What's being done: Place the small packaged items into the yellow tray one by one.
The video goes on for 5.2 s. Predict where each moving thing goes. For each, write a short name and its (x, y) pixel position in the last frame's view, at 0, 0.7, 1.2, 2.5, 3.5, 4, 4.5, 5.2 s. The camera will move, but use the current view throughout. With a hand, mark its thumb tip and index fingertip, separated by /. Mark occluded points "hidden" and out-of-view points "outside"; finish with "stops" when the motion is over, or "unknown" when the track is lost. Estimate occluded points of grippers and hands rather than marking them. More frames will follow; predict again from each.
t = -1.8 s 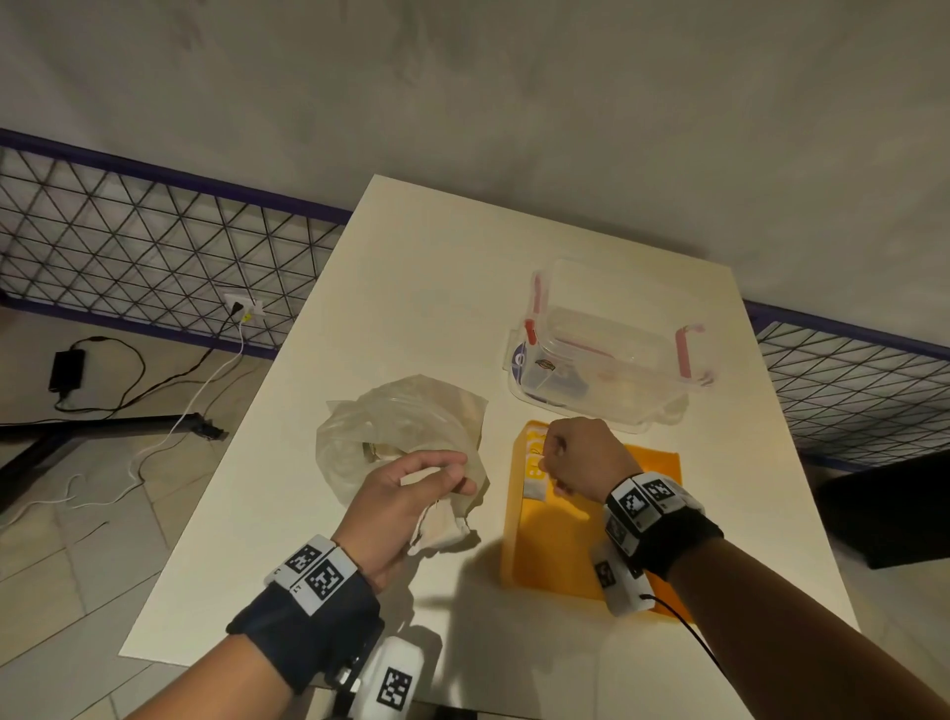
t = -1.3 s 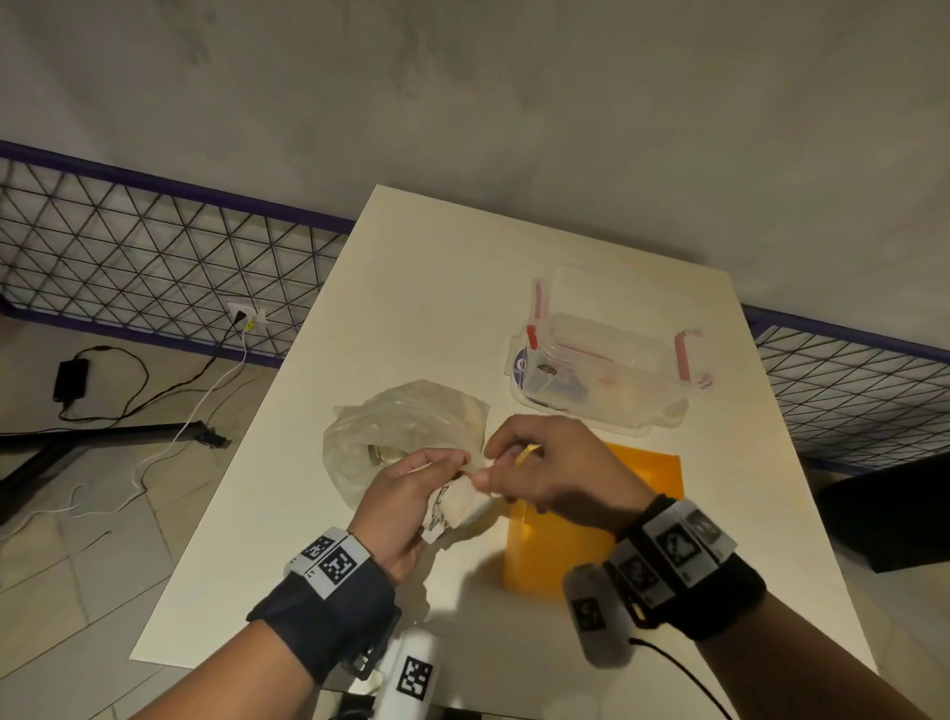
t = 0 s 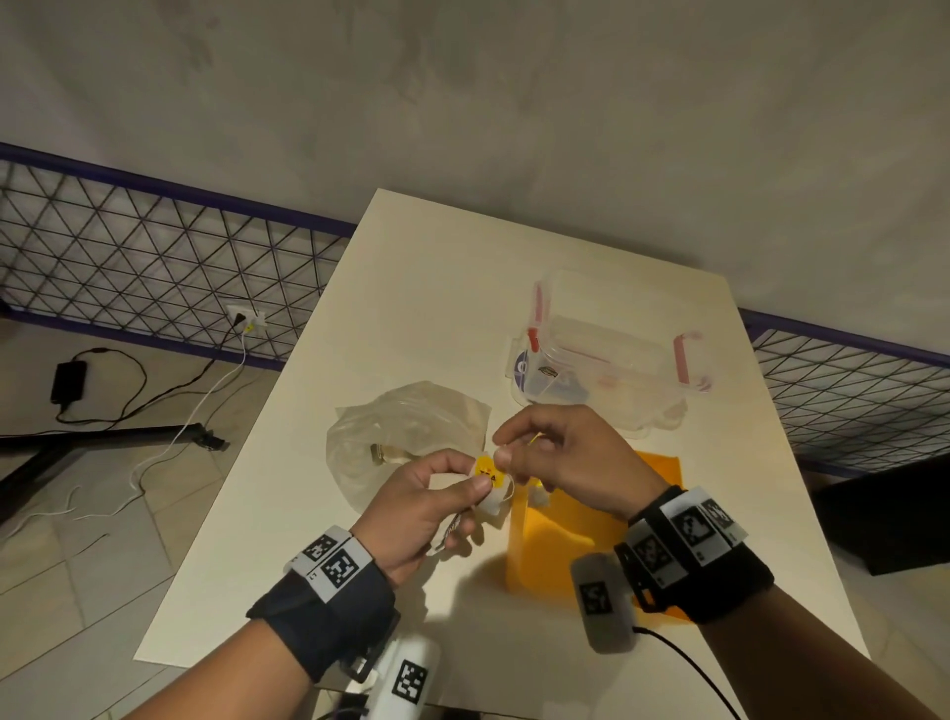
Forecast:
small stack of tea bags: (482, 500) (469, 507) (443, 528) (509, 542) (484, 556) (470, 570) (481, 575) (484, 543)
white tea bag with yellow tag: (488, 474) (564, 500) (538, 507) hidden (539, 491) stops
white tea bag with yellow tag: hidden hidden hidden hidden (576, 464) (545, 535) (543, 517) hidden
left hand: (490, 483)/(485, 480) (483, 486)/(482, 476) (476, 490)/(478, 481) (520, 480)/(558, 512) (511, 519)/(516, 505) (498, 533)/(504, 521) (504, 534)/(511, 528) (476, 479)/(521, 506)
right hand: (500, 452)/(497, 446) (576, 490)/(573, 497) (554, 492)/(550, 493) (533, 533)/(513, 500) (585, 476)/(586, 482) (557, 521)/(551, 519) (549, 499)/(551, 496) (497, 543)/(493, 515)

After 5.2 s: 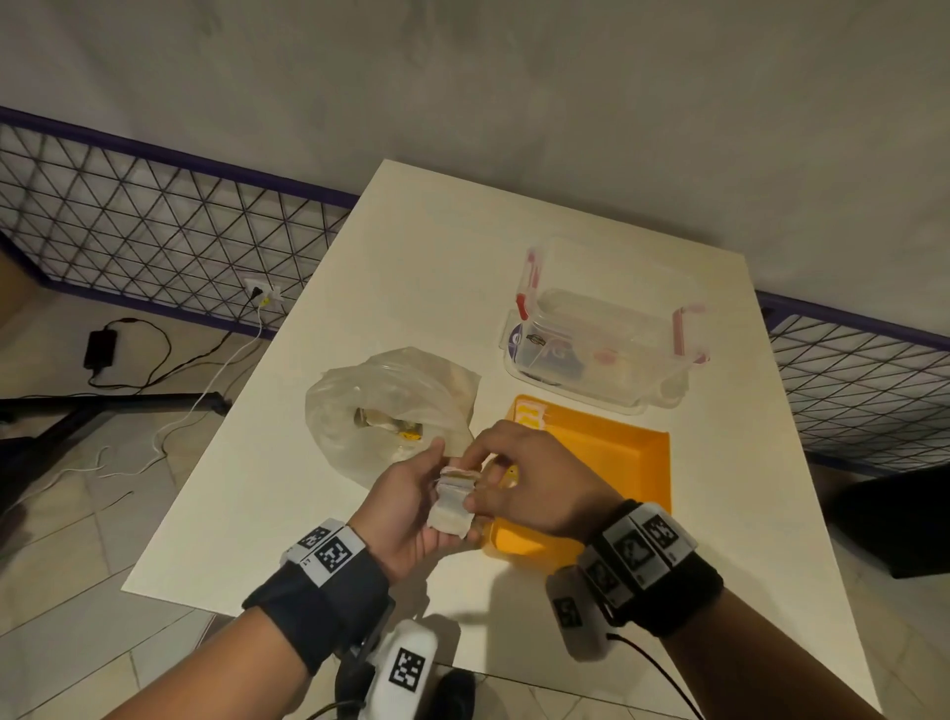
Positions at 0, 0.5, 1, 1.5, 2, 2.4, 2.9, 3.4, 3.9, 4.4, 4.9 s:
small stack of tea bags: (453, 500) (448, 514) (438, 520) (436, 529) (432, 526) (431, 513) (446, 483) (456, 480) hidden hidden hidden
white tea bag with yellow tag: hidden (469, 467) (533, 420) (511, 506) (511, 490) (510, 483) stops
white tea bag with yellow tag: hidden hidden hidden hidden hidden hidden hidden hidden (479, 448) (525, 419) (516, 509)
white tea bag with yellow tag: hidden hidden hidden hidden hidden hidden hidden hidden (451, 469) (444, 469) (438, 487)
left hand: (449, 439)/(492, 467) (473, 478)/(483, 480) (460, 482)/(472, 477) (459, 495)/(472, 489) (457, 485)/(470, 485) (436, 459)/(467, 477) (439, 454)/(476, 467) (471, 501)/(482, 466) (467, 474)/(473, 474) (459, 472)/(465, 479) (443, 488)/(461, 494)
right hand: (465, 501)/(464, 474) (485, 453)/(485, 459) (539, 414)/(542, 420) (524, 489)/(521, 491) (525, 469)/(524, 471) (537, 457)/(540, 446) (462, 489)/(459, 492) (473, 472)/(470, 468) (488, 449)/(488, 440) (545, 425)/(545, 429) (525, 495)/(526, 493)

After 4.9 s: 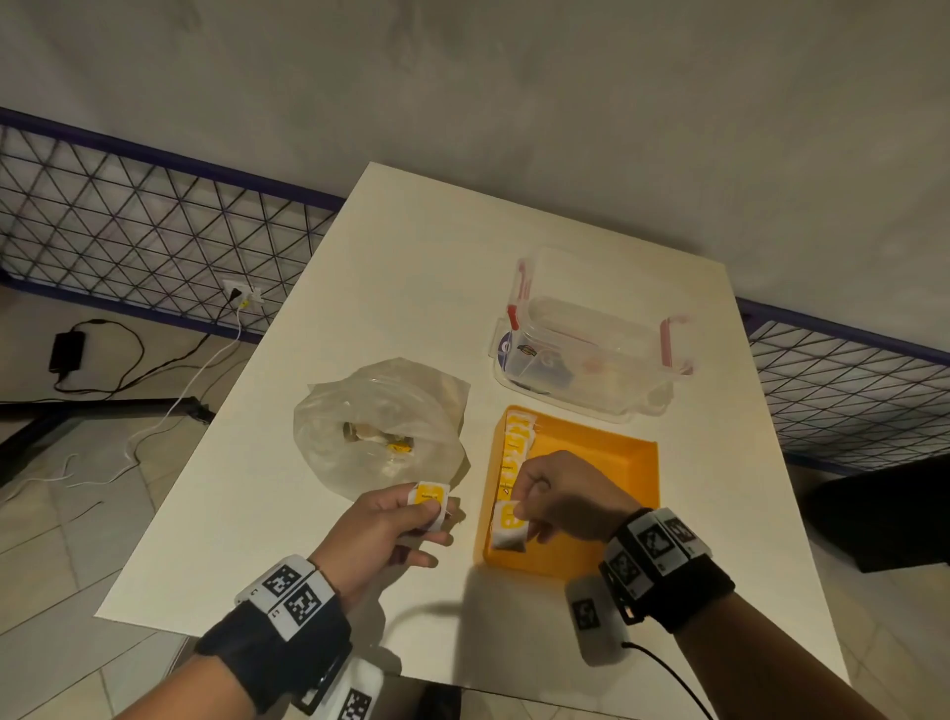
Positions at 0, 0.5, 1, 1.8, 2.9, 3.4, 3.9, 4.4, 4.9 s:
white tea bag with yellow tag: (429, 502) (431, 515) (453, 512) (517, 527) (503, 530) hidden hidden hidden hidden
left hand: (435, 503)/(453, 509) (432, 515)/(455, 521) (448, 511)/(462, 520) (411, 512)/(430, 514) (393, 499)/(411, 496) (377, 472)/(401, 451) (396, 467)/(408, 439) (389, 445)/(386, 437) (403, 447)/(400, 445)
right hand: (517, 509)/(518, 506) (506, 504)/(509, 495) (468, 488)/(473, 484) (527, 508)/(530, 512) (507, 503)/(516, 503) (429, 437)/(436, 411) (429, 403)/(413, 402) (409, 417)/(401, 412) (425, 419)/(411, 412)

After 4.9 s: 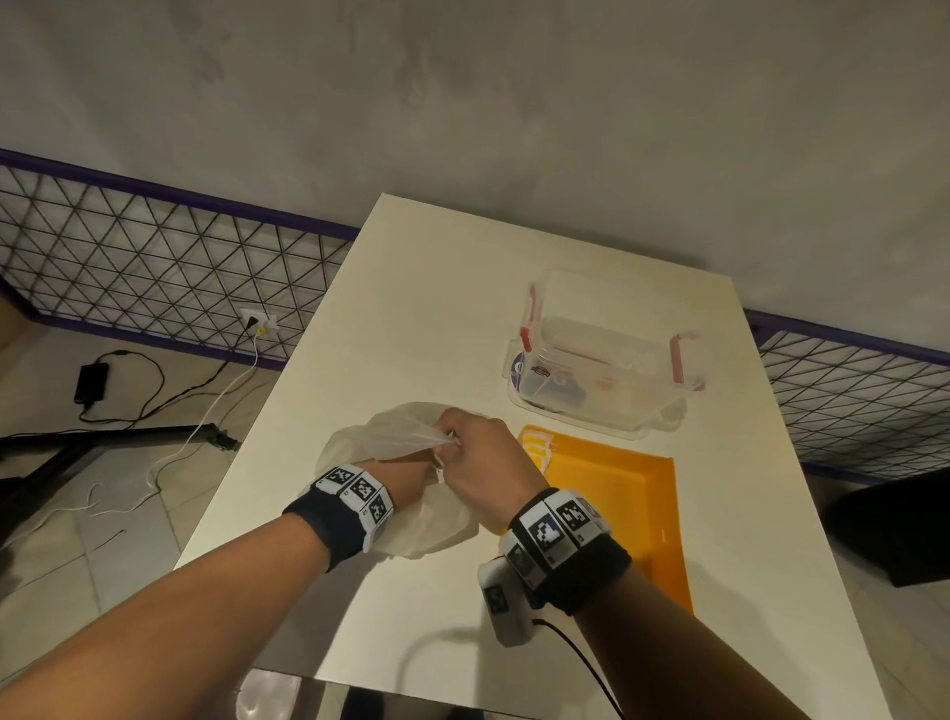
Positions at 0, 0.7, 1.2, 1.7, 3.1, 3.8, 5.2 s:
translucent plastic bag: (404, 468) (391, 463) (396, 457) (395, 390) (407, 427) stops
bunch of yellow-tagged tea bags: hidden hidden (430, 439) (406, 379) (424, 436) (436, 454) (452, 545)
white tea bag with yellow tag: hidden hidden hidden hidden hidden (461, 445) (573, 526)
left hand: (423, 469)/(420, 467) (402, 477)/(404, 467) (410, 444)/(419, 443) (375, 411)/(404, 359) (416, 456)/(447, 397) (428, 419)/(451, 407) (467, 518)/(486, 508)
right hand: (445, 442)/(431, 436) (444, 431)/(428, 424) (448, 410)/(439, 407) (457, 343)/(450, 343) (451, 443)/(436, 424) (464, 467)/(450, 430) (569, 519)/(583, 527)

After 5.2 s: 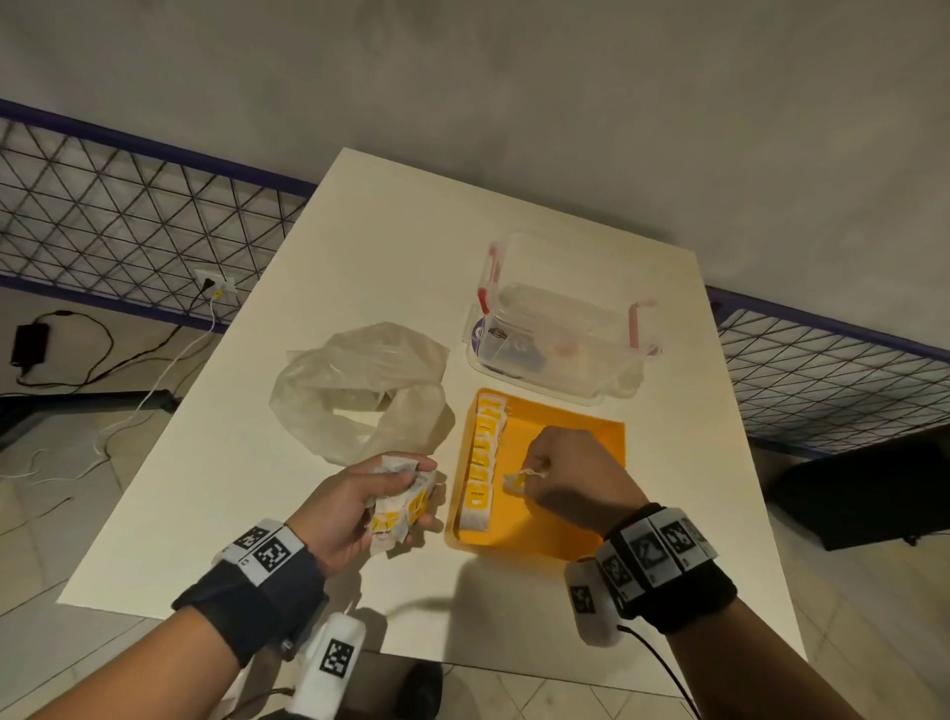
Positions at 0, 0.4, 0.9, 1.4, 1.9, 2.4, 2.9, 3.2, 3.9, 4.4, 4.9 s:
bunch of yellow-tagged tea bags: (398, 503) (398, 523) (400, 526) (405, 529) (399, 504) (406, 503) (400, 489) (407, 485) (396, 500) (393, 505) (391, 513)
white tea bag with yellow tag: (517, 482) (488, 523) (478, 527) (471, 518) stops
white tea bag with yellow tag: hidden hidden hidden hidden hidden (435, 486) (437, 472) (444, 471) (546, 416) (534, 423) (515, 427)
left hand: (414, 477)/(434, 468) (415, 495)/(433, 487) (417, 497)/(433, 490) (419, 501)/(435, 494) (405, 459)/(440, 463) (417, 469)/(443, 462) (435, 467)/(441, 466) (441, 472)/(445, 464) (432, 487)/(434, 490) (429, 492)/(427, 497) (426, 501)/(422, 503)
right hand: (518, 479)/(531, 486) (493, 512)/(484, 509) (485, 516)/(480, 509) (475, 509)/(480, 497) (438, 513)/(426, 480) (446, 473)/(432, 468) (466, 474)/(418, 441) (479, 463)/(431, 445) (569, 406)/(554, 410) (560, 411)/(544, 416) (538, 411)/(527, 422)

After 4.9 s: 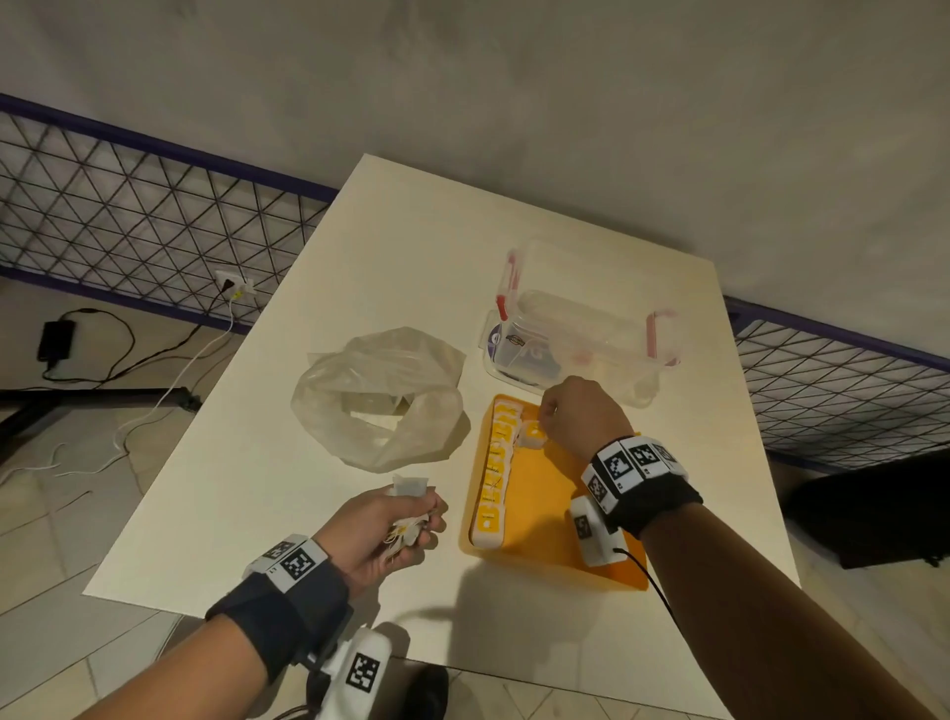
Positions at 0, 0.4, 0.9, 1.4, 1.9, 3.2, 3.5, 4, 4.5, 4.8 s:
bunch of yellow-tagged tea bags: (407, 515) (404, 515) (408, 516) (421, 502) (415, 505) (416, 511) (414, 509) (416, 504) (417, 500) (411, 512)
white tea bag with yellow tag: hidden hidden hidden hidden (443, 483) (531, 472) (529, 444) (529, 436) stops
left hand: (441, 504)/(438, 506) (436, 505)/(433, 505) (436, 489)/(444, 502) (430, 453)/(462, 488) (422, 461)/(456, 495) (438, 481)/(458, 490) (432, 478)/(454, 488) (432, 469)/(458, 484) (429, 448)/(450, 471) (414, 466)/(451, 460)
right hand: (553, 418)/(543, 429) (553, 408)/(546, 418) (538, 407)/(552, 401) (445, 512)/(430, 487) (457, 474)/(446, 471) (548, 457)/(543, 462) (556, 426)/(547, 440) (543, 423)/(555, 417) (417, 492)/(434, 480) (416, 510)/(429, 476)

